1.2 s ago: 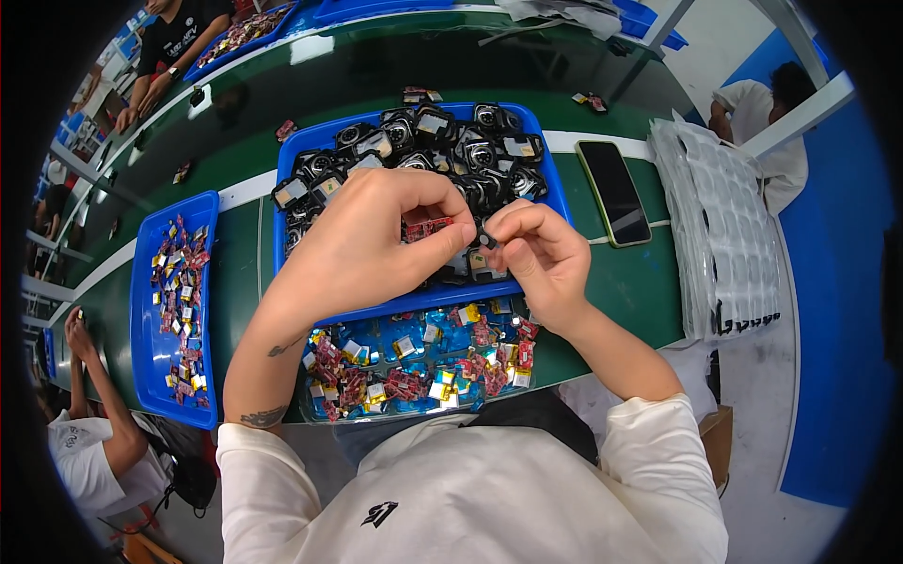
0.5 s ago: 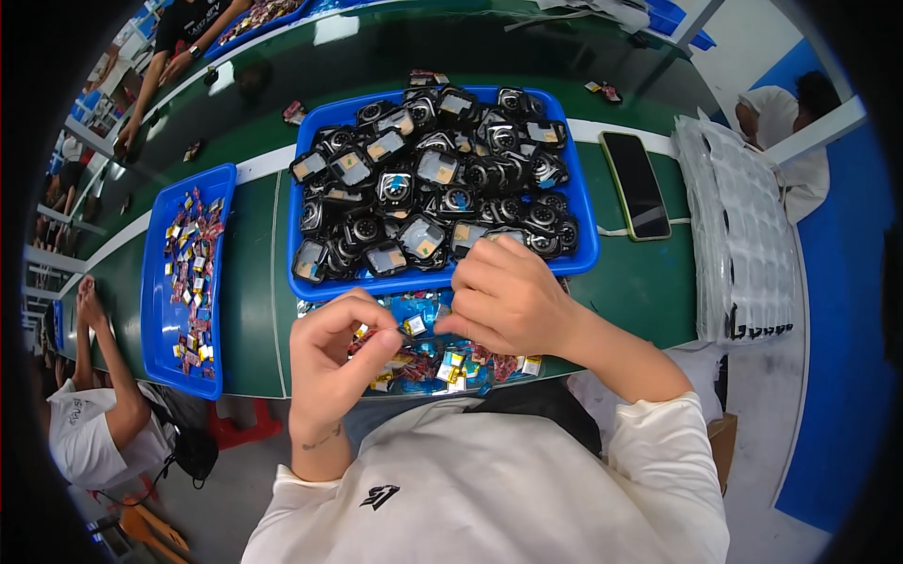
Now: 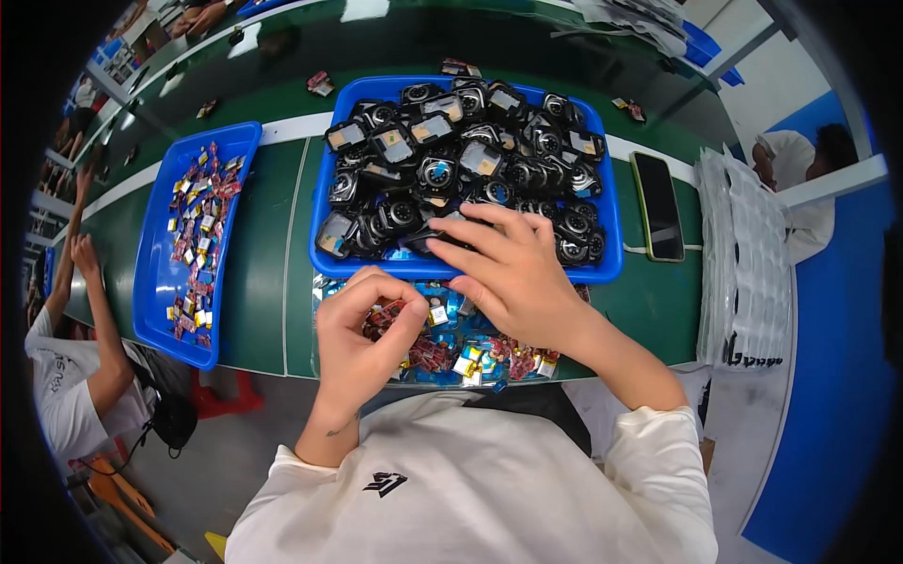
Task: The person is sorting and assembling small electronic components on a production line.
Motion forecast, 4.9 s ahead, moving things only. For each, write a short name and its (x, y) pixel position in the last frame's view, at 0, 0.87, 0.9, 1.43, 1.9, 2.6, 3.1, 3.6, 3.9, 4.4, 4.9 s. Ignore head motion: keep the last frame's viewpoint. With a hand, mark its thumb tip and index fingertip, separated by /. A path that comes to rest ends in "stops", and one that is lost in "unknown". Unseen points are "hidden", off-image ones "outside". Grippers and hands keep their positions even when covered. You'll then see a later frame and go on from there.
red circuit board with battery: (387, 316) (438, 299) (439, 299) (470, 283) (480, 283) (488, 307) (641, 103) (647, 114) (652, 123) (664, 145) (664, 145)
black watch casing: (422, 241) (479, 282) (480, 282) (495, 274) (494, 277) (618, 146) (652, 108) (655, 116) (658, 123) (663, 142) (663, 142)
black watch casing: hidden (538, 245) (538, 245) (538, 245) (538, 245) (538, 245) (538, 245) (538, 245) (538, 245) (537, 269) (536, 296)
left hand: (420, 304)/(416, 305) (456, 289)/(457, 286) (456, 289)/(458, 286) (459, 308)/(452, 293) (473, 301)/(471, 295) (469, 312)/(463, 304) (452, 329)/(442, 258) (428, 319)/(423, 301) (445, 310)/(444, 293) (437, 304)/(438, 290) (442, 308)/(445, 299)
right hand: (458, 294)/(445, 253) (485, 293)/(476, 261) (486, 293)/(477, 262) (503, 275)/(509, 248) (497, 282)/(497, 258) (504, 316)/(484, 305) (649, 123)/(660, 113) (674, 124)/(688, 131) (649, 135)/(654, 128) (499, 288)/(494, 271) (516, 266)/(511, 250)

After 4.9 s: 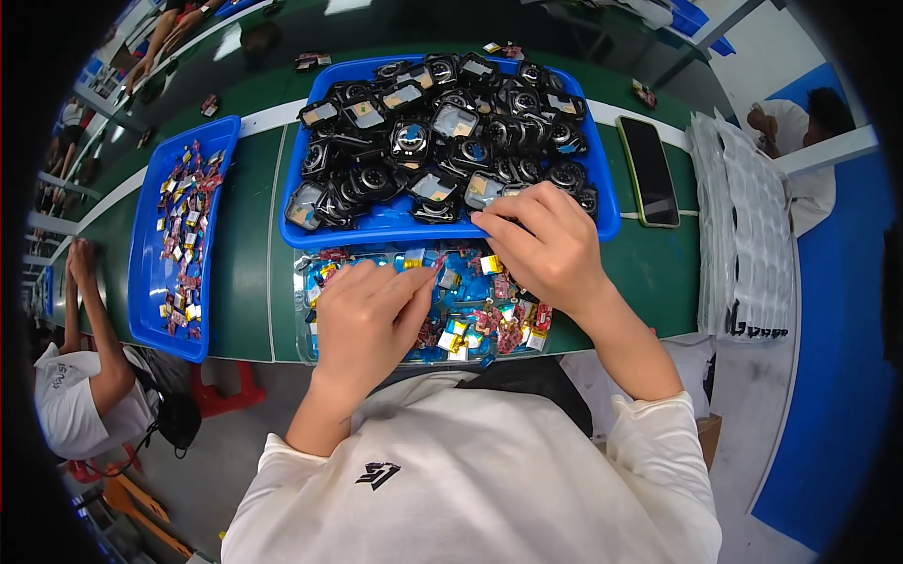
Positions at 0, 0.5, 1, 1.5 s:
black watch casing: (518, 265) (517, 295) (508, 295) (523, 288)
left hand: (421, 283)/(423, 273) (439, 314)/(441, 295) (431, 291)/(423, 285) (455, 312)/(450, 299)
right hand: (496, 236)/(490, 219) (476, 302)/(473, 290) (470, 299)/(472, 288) (477, 290)/(472, 278)

